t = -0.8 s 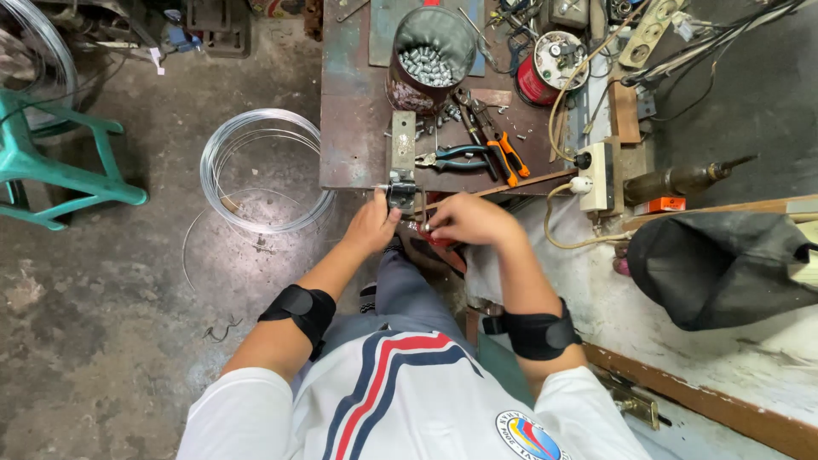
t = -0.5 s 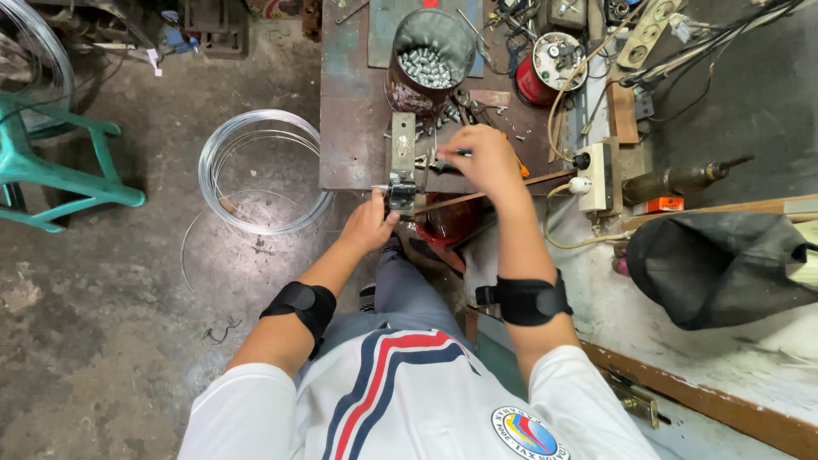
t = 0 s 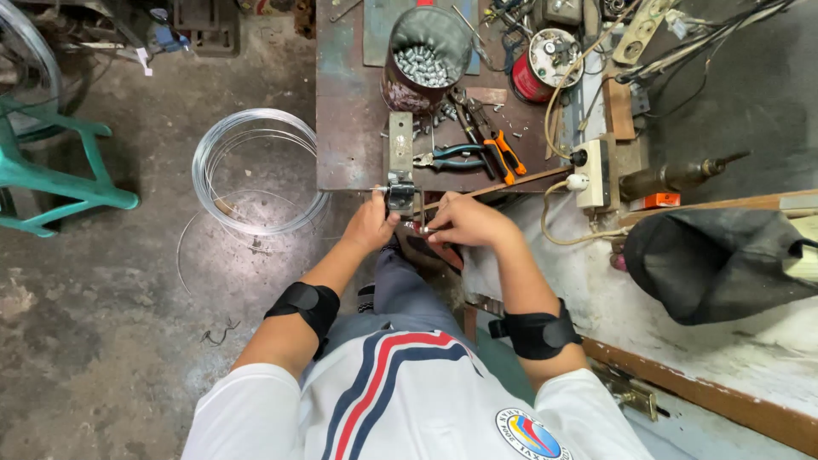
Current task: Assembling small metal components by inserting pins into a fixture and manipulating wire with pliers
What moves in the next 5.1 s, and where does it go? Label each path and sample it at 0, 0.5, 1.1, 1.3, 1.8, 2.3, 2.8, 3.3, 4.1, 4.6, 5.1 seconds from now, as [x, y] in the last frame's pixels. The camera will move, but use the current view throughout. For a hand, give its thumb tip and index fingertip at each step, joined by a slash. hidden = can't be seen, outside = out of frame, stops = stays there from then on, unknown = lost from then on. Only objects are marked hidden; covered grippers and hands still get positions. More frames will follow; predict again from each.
metal crank handle: [423, 216] [422, 191] [421, 174] [420, 210] [418, 175] [424, 189] [417, 209] [416, 173] [414, 173] [420, 210] [421, 168]
right hand: [437, 243]/[432, 233] [431, 199]/[434, 195] [432, 184]/[423, 169] [430, 239]/[428, 230] [433, 172]/[422, 151] [439, 192]/[437, 187] [421, 233]/[420, 223] [428, 171]/[421, 147] [421, 170]/[418, 154] [437, 233]/[430, 223] [432, 153]/[430, 142]

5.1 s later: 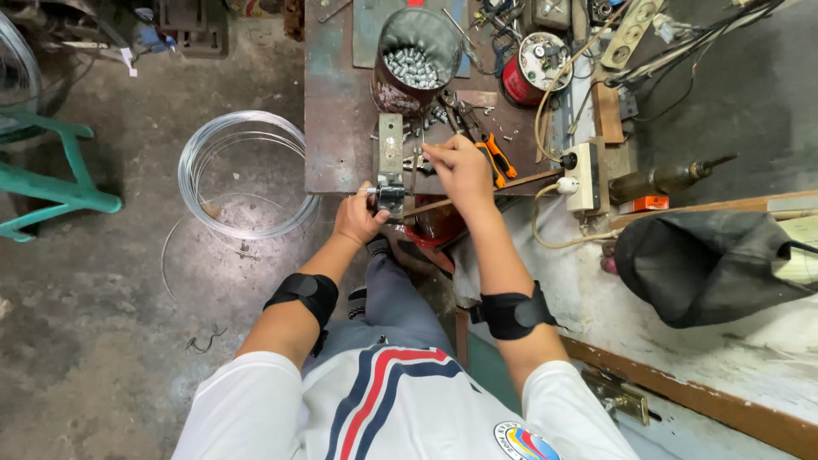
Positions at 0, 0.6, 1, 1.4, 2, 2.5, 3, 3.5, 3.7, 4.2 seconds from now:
metal crank handle: [415, 171] [418, 198] [413, 170] [418, 205] [416, 168] [410, 176] [405, 214] [414, 186] [404, 218] [409, 168]
small silver wire coil: [372, 190] [373, 189] [374, 186] [383, 179] [381, 175] [379, 185] [373, 186] [373, 187] [370, 186] hidden
left hand: [395, 211]/[373, 193] [395, 209]/[374, 197] [366, 180]/[373, 194] [381, 182]/[377, 197] [381, 179]/[380, 197] [376, 184]/[371, 201] [369, 183]/[360, 205] [371, 187]/[366, 208] [369, 185]/[363, 206] [339, 186]/[343, 203]
right hand: [426, 156]/[424, 146] [422, 203]/[418, 198] [415, 162]/[419, 164] [432, 217]/[430, 218] [432, 156]/[434, 148] [414, 181]/[419, 175] [411, 233]/[415, 228] [427, 190]/[423, 187] [415, 241]/[416, 237] [414, 161]/[415, 157]

